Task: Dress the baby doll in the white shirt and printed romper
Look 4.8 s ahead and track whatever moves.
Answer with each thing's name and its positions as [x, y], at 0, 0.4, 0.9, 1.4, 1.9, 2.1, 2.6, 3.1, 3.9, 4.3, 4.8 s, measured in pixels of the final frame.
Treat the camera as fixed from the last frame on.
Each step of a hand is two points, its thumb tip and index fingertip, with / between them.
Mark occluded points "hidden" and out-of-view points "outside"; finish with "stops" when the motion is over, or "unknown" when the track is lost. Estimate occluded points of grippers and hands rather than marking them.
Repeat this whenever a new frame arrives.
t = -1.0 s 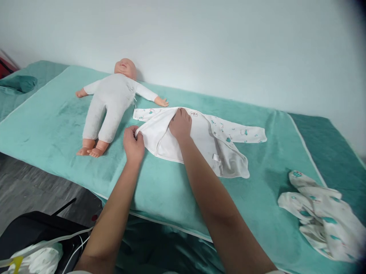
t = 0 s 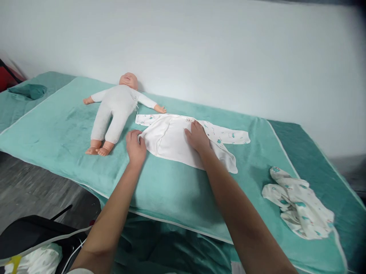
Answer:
baby doll: [119, 104] [119, 104] [122, 107] [161, 107] [194, 134] [194, 135] [195, 134] [206, 143] [202, 143] [201, 143] [200, 138]
white long-sleeved baby shirt: [184, 140] [196, 150] [196, 150] [196, 150] [196, 150] [196, 150] [196, 150] [174, 144] [170, 146] stops
left hand: [140, 139]/[143, 134] [117, 124]/[113, 113] [110, 106]/[112, 107] [152, 110]/[148, 100] [190, 139]/[179, 126] [185, 136]/[177, 128] [181, 137]/[175, 131] [166, 126]/[166, 124] [158, 121]/[158, 120] [162, 122]/[163, 122] [164, 122]/[166, 124]
right hand: [187, 130]/[192, 123] [157, 112]/[160, 106] [124, 84]/[129, 85] [165, 74]/[168, 75] [200, 110]/[206, 100] [195, 105]/[200, 95] [159, 124]/[160, 120] [174, 116]/[177, 113] [171, 122]/[177, 123] [170, 122]/[176, 122] [225, 118]/[221, 115]

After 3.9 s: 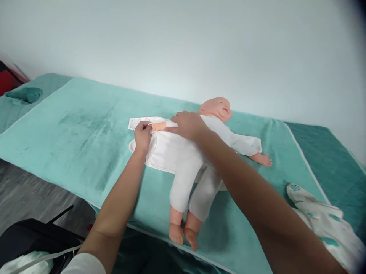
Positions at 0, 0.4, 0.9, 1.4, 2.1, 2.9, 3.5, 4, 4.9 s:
baby doll: [200, 152] [199, 152] [199, 147] [201, 144] [183, 141] [183, 141] [184, 142] [182, 142] [181, 141]
white long-sleeved baby shirt: [169, 150] [168, 151] [169, 149] [168, 147] [154, 150] [155, 141] [166, 133] [167, 136] [173, 138]
left hand: [151, 126]/[152, 125] [156, 127]/[157, 127] [159, 127]/[160, 129] [159, 126]/[162, 127] [162, 124]/[166, 125] [156, 126]/[155, 129] [178, 125]/[180, 125] [159, 129]/[165, 122] [124, 131]/[126, 128]
right hand: [165, 127]/[173, 128] [165, 128]/[172, 127] [228, 124]/[224, 121] [224, 135]/[226, 131] [202, 139]/[205, 127] [205, 135]/[197, 137] [196, 138]/[193, 132] [198, 137]/[195, 132] [223, 135]/[219, 136]

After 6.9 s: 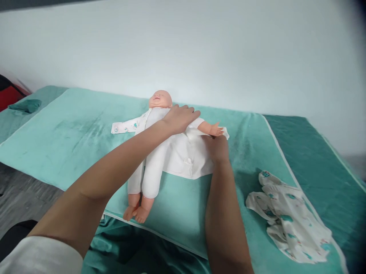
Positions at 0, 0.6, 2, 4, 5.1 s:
white long-sleeved baby shirt: [182, 152] [182, 148] [156, 136] [163, 125] [166, 126]
left hand: [182, 120]/[193, 117] [180, 125]/[183, 121] [158, 157]/[161, 146] [144, 127]/[143, 121] unknown
right hand: [203, 137]/[201, 135] [226, 121]/[205, 122] [182, 139]/[178, 132] unknown

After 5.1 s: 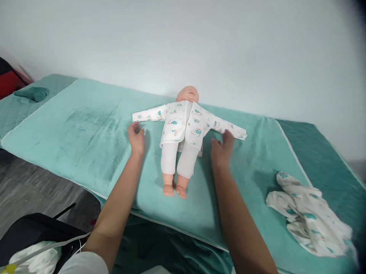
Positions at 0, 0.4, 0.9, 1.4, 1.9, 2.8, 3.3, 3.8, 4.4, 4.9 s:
printed romper pants: [308, 216] [308, 216] [308, 216] [308, 216] [262, 192] [153, 215] [145, 245] hidden hidden hidden
right hand: [214, 140]/[226, 131] [192, 153]/[200, 138] [206, 150]/[203, 151] [229, 182]/[234, 173] [270, 198]/[273, 194] [182, 197]/[188, 192] [180, 197]/[188, 140] unknown

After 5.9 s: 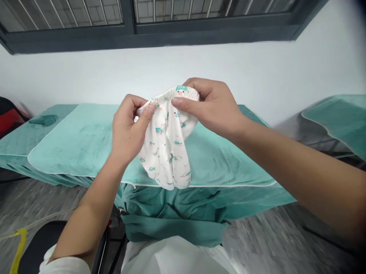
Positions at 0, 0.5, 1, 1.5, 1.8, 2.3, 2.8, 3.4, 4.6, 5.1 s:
printed romper pants: [166, 137] [162, 139] [164, 148] [164, 148] [157, 139] [164, 138] [168, 135] [167, 160] [167, 150] [172, 150]
left hand: [156, 104]/[149, 110] [150, 95]/[146, 111] [161, 119]/[158, 123] [162, 132]/[164, 127] [160, 116]/[158, 108] [159, 121]/[159, 112] [168, 114]/[165, 111] [172, 145]/[171, 147] [171, 139]/[174, 135] [183, 139]/[184, 137]
right hand: [168, 99]/[179, 105] [157, 126]/[167, 128] [156, 112]/[157, 122] [158, 101]/[160, 106] [157, 137]/[159, 132] [162, 115]/[161, 117] [172, 127]/[165, 121] [175, 151]/[175, 149] [181, 139]/[183, 141] [185, 139]/[184, 137]

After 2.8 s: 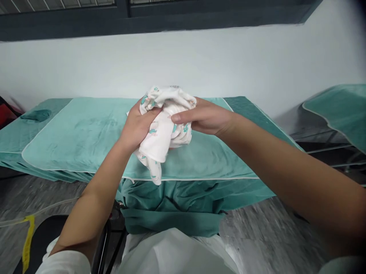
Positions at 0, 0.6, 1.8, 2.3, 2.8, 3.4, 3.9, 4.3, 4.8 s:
printed romper pants: [164, 128] [165, 154] [164, 144] [170, 144] [170, 141] [169, 141] [168, 136] [167, 132] [168, 132]
left hand: [164, 105]/[162, 103] [170, 139]/[169, 141] [169, 133]/[172, 129] [181, 132]/[182, 131] [176, 131]/[178, 129] [176, 133]/[177, 131] [169, 121]/[170, 119] [173, 117]/[169, 118] [167, 118]/[163, 126]
right hand: [168, 119]/[161, 113] [173, 145]/[173, 144] [179, 133]/[181, 135] [183, 133]/[182, 131] [183, 136]/[182, 129] [182, 131]/[185, 130] [182, 127]/[185, 126] [174, 122]/[173, 121] [173, 115]/[174, 118]

